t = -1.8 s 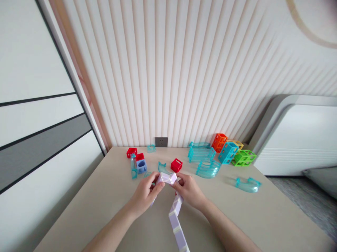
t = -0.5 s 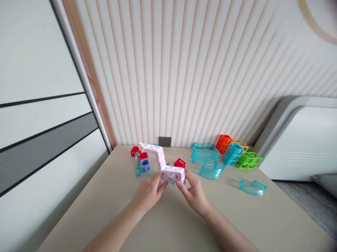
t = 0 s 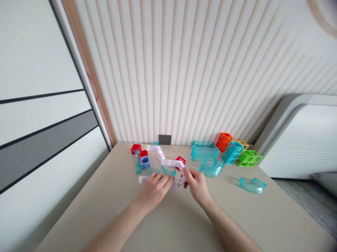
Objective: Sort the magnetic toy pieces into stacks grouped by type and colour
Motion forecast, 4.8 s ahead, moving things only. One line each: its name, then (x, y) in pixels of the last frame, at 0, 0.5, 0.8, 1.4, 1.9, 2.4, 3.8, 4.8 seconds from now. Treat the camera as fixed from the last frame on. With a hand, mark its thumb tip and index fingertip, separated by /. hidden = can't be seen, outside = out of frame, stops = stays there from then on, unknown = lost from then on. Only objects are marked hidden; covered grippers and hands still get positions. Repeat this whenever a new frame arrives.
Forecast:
lilac and white snake puzzle: (176, 165) (173, 166) (174, 164) (169, 176) (168, 191) (167, 183) (169, 192) (177, 171)
left hand: (168, 183)/(173, 178) (169, 183)/(171, 180) (168, 180)/(170, 177) (170, 183)/(169, 181) (170, 183)/(171, 179) (163, 172)/(165, 167) (160, 196)/(167, 184) (170, 186)/(169, 178)
right hand: (184, 167)/(182, 179) (175, 174)/(175, 179) (177, 173)/(176, 179) (174, 183)/(171, 177) (178, 198)/(169, 182) (177, 175)/(169, 175) (176, 204)/(173, 188) (186, 173)/(181, 162)

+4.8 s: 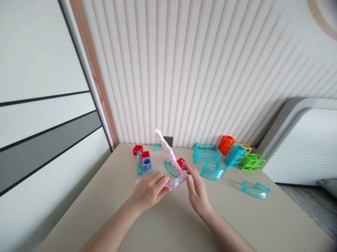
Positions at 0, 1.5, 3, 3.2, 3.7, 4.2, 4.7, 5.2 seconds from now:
left hand: (171, 188)/(170, 180) (167, 178)/(169, 174) (169, 186)/(168, 170) (167, 183)/(168, 172) (167, 180)/(168, 174) (169, 178)/(171, 172) (173, 187)/(174, 171) (174, 188)/(175, 172)
right hand: (187, 176)/(183, 164) (178, 176)/(172, 184) (185, 172)/(180, 187) (183, 172)/(180, 186) (180, 174)/(180, 187) (181, 173)/(181, 187) (184, 173)/(182, 188) (184, 172)/(181, 189)

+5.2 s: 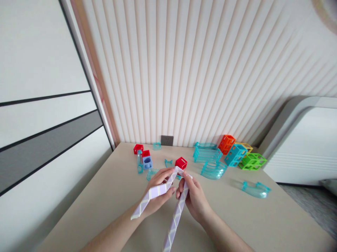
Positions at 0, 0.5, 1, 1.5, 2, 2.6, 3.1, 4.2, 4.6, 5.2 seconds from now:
lilac and white snake puzzle: (179, 172) (177, 168) (169, 163) (167, 170) (173, 179) (171, 176) (174, 163) (177, 173) (176, 173) (178, 168)
left hand: (174, 187)/(175, 171) (171, 182)/(174, 172) (160, 173)/(164, 167) (161, 172)/(162, 170) (165, 178)/(169, 170) (162, 178)/(163, 167) (166, 166)/(168, 157) (169, 179)/(174, 171) (171, 181)/(173, 170) (174, 173)/(173, 163)
right hand: (184, 171)/(181, 188) (182, 170)/(176, 173) (168, 166)/(166, 163) (170, 180)/(165, 164) (180, 187)/(177, 177) (178, 186)/(172, 185) (182, 165)/(176, 170) (180, 167)/(178, 181) (180, 170)/(177, 182) (178, 172)/(175, 166)

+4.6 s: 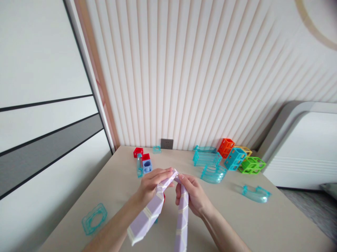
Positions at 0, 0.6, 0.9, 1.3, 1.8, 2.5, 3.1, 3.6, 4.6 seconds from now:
lilac and white snake puzzle: (176, 176) (178, 171) (182, 155) (177, 149) (179, 151) (183, 147) (187, 151) (191, 163) (201, 143)
left hand: (171, 185)/(173, 173) (174, 176)/(173, 167) (172, 151)/(175, 154) (168, 137)/(166, 152) (173, 137)/(164, 152) (180, 145)/(177, 139) (179, 147)/(175, 140) (176, 155)/(175, 144) (176, 141)/(177, 140)
right hand: (180, 173)/(177, 185) (178, 176)/(175, 170) (183, 163)/(184, 152) (182, 158)/(182, 143) (185, 161)/(182, 147) (180, 153)/(173, 155) (192, 147)/(180, 162) (193, 157)/(193, 180) (216, 145)/(209, 141)

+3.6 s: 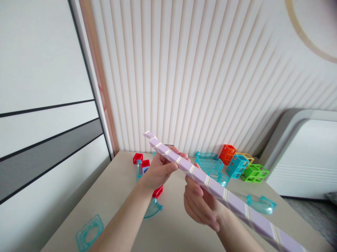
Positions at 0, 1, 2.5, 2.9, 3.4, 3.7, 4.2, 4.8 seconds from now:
lilac and white snake puzzle: (194, 172) (204, 152) (227, 176) (236, 174) (239, 170) (239, 165) (236, 176) (229, 182)
left hand: (178, 164)/(177, 152) (178, 149)/(179, 147) (186, 156)/(189, 163) (192, 169)/(195, 161) (191, 178)/(198, 161) (183, 171)/(193, 163) (192, 175)/(181, 176) (187, 165)/(186, 162)
right hand: (195, 165)/(196, 192) (218, 154)/(211, 148) (209, 171)/(207, 162) (211, 156)/(206, 152) (209, 153)/(202, 153) (204, 154)/(198, 156) (211, 159)/(208, 152) (208, 157)/(197, 162)

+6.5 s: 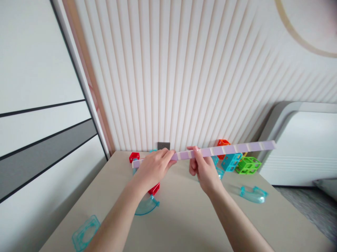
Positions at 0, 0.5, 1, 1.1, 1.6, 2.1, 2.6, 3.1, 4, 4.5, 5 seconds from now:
lilac and white snake puzzle: (197, 153) (189, 154) (187, 154) (187, 154) (191, 158) (191, 159) (169, 149) (178, 164) (180, 163) (177, 149) (172, 154)
left hand: (175, 161)/(175, 156) (179, 165)/(174, 158) (174, 163)/(173, 160) (174, 163)/(174, 161) (183, 167)/(177, 162) (184, 168)/(178, 163) (168, 155)/(162, 154) (174, 171)/(169, 165) (184, 172)/(178, 161) (168, 147)/(168, 149) (170, 150)/(166, 158)
right hand: (195, 147)/(189, 154) (200, 146)/(191, 151) (195, 149)/(188, 146) (193, 151)/(187, 149) (191, 155)/(190, 165) (195, 154)/(199, 176) (191, 155)/(189, 155) (184, 165)/(181, 161) (188, 167)/(189, 182) (186, 160)/(183, 156) (183, 165)/(179, 157)

